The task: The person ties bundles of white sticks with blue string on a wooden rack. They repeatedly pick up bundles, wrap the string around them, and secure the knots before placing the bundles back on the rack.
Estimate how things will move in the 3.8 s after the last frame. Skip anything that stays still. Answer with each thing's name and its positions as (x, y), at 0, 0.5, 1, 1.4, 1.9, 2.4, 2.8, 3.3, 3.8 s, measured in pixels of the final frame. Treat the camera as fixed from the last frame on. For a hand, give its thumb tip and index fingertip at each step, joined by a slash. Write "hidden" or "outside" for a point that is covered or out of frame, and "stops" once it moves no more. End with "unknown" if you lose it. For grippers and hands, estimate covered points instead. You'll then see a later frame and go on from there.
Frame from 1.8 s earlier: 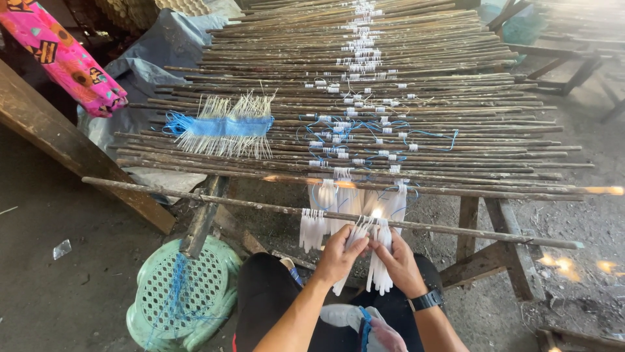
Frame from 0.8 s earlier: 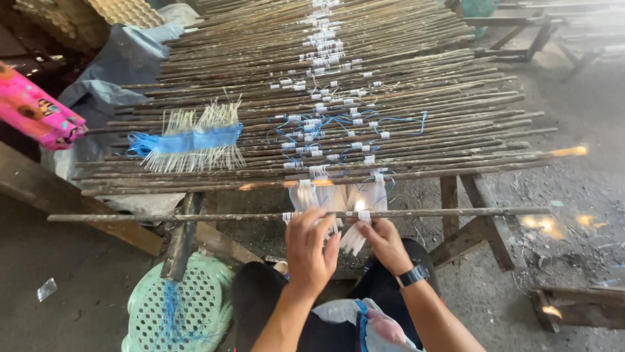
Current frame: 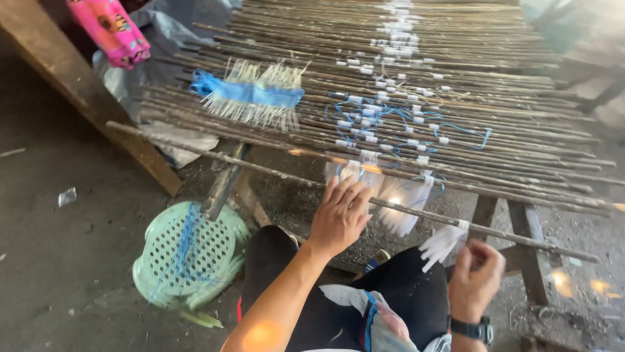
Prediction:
bundle of white sticks: (337, 200) (338, 210) (343, 215) (338, 218) (347, 219) (348, 222) (346, 222) (347, 222) (334, 219)
left hand: (370, 213)/(372, 190) (330, 198)/(331, 178) (329, 199)/(332, 180) (326, 195)/(331, 182) (330, 195)/(332, 186) (327, 198)/(333, 187) (335, 196)/(332, 185) stops
right hand: (458, 246)/(470, 239) (338, 194)/(340, 188) (338, 196)/(346, 193) (338, 197)/(345, 194) (341, 199)/(348, 195) (340, 201)/(350, 197) (340, 201)/(350, 197) (350, 203)/(359, 194) (336, 193)/(350, 191)

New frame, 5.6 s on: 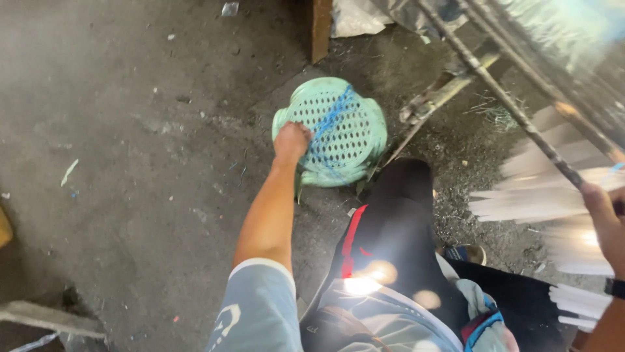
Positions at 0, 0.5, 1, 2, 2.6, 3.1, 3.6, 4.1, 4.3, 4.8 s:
bundle of white sticks: (522, 200) (534, 199) (586, 211) (586, 211) (586, 211) (595, 201) (579, 184) (602, 188) (604, 185) (588, 184)
piece of blue string: (312, 139) (309, 87) (552, 216) (525, 253) (601, 295) outside outside outside outside outside
left hand: (311, 131)/(305, 133) (326, 60)/(326, 69) (546, 213)/(540, 214) (562, 212)/(554, 195) outside outside outside outside outside outside/(620, 159)
right hand: (589, 182)/(604, 214) (581, 178)/(592, 202) (548, 229)/(536, 202) (503, 268)/(504, 276) (585, 297)/(593, 307) outside (599, 182)/(618, 188) outside (624, 184)/outside (606, 175)/outside

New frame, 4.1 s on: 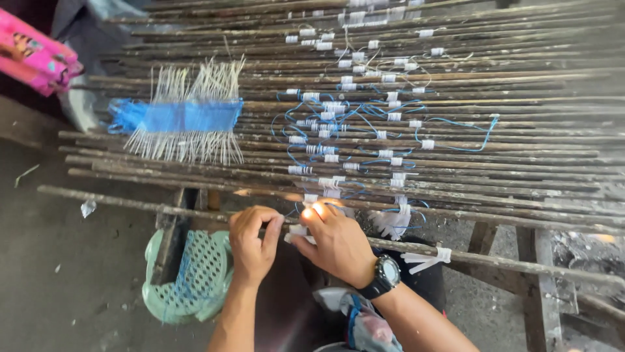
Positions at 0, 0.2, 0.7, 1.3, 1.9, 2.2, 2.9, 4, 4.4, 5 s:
bundle of white sticks: (297, 235) (296, 233) (279, 248) (278, 255) (273, 249) (265, 252) (266, 251) (286, 253) stops
piece of blue string: (291, 217) (284, 223) (267, 239) (271, 237) (272, 230) (263, 232) (263, 236) (271, 233) stops
left hand: (281, 216)/(280, 222) (271, 221)/(273, 227) (255, 238)/(254, 242) (260, 242)/(256, 246) (243, 244)/(243, 246) (241, 245)/(242, 246) (239, 246)/(240, 249) (240, 256)/(249, 260) (247, 255)/(251, 261) (256, 258)/(262, 261)
right hand: (295, 238)/(308, 226) (290, 236)/(302, 226) (272, 244)/(281, 228) (284, 237)/(287, 234) (281, 237)/(309, 236) (273, 236)/(286, 238) (288, 234)/(289, 237) (295, 238)/(302, 243) stops

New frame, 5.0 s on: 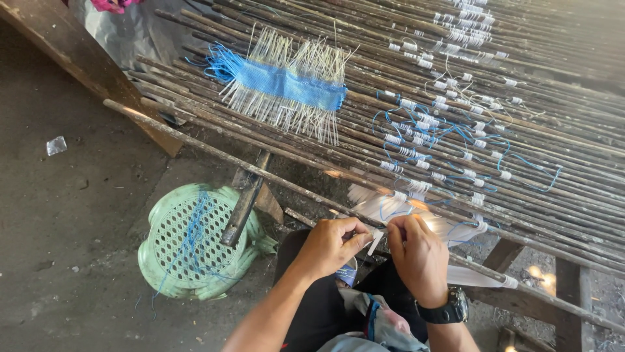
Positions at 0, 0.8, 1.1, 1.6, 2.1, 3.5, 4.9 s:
left hand: (373, 237)/(369, 242) (367, 231)/(364, 233) (364, 230)/(360, 242) (370, 228)/(360, 228) (365, 230)/(356, 230) (369, 230)/(358, 234) (379, 228)/(370, 225)

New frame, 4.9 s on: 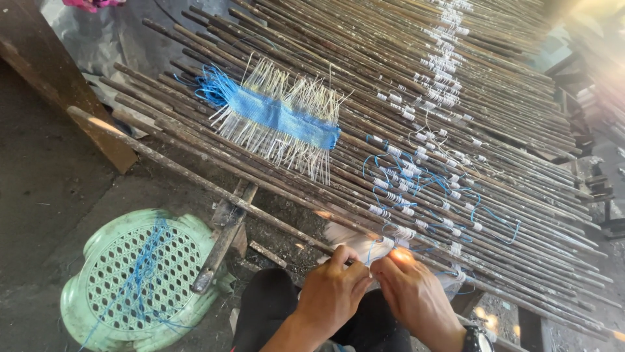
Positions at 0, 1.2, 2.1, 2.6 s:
piece of blue string: (369, 262) (389, 288) (478, 304) (467, 292)
left hand: (372, 279)/(362, 275) (374, 287)/(371, 285) (474, 309)/(464, 305) (455, 303)/(447, 300)
right hand: (378, 274)/(378, 276) (407, 308)/(411, 309) (505, 317)/(504, 316) (511, 300)/(491, 290)

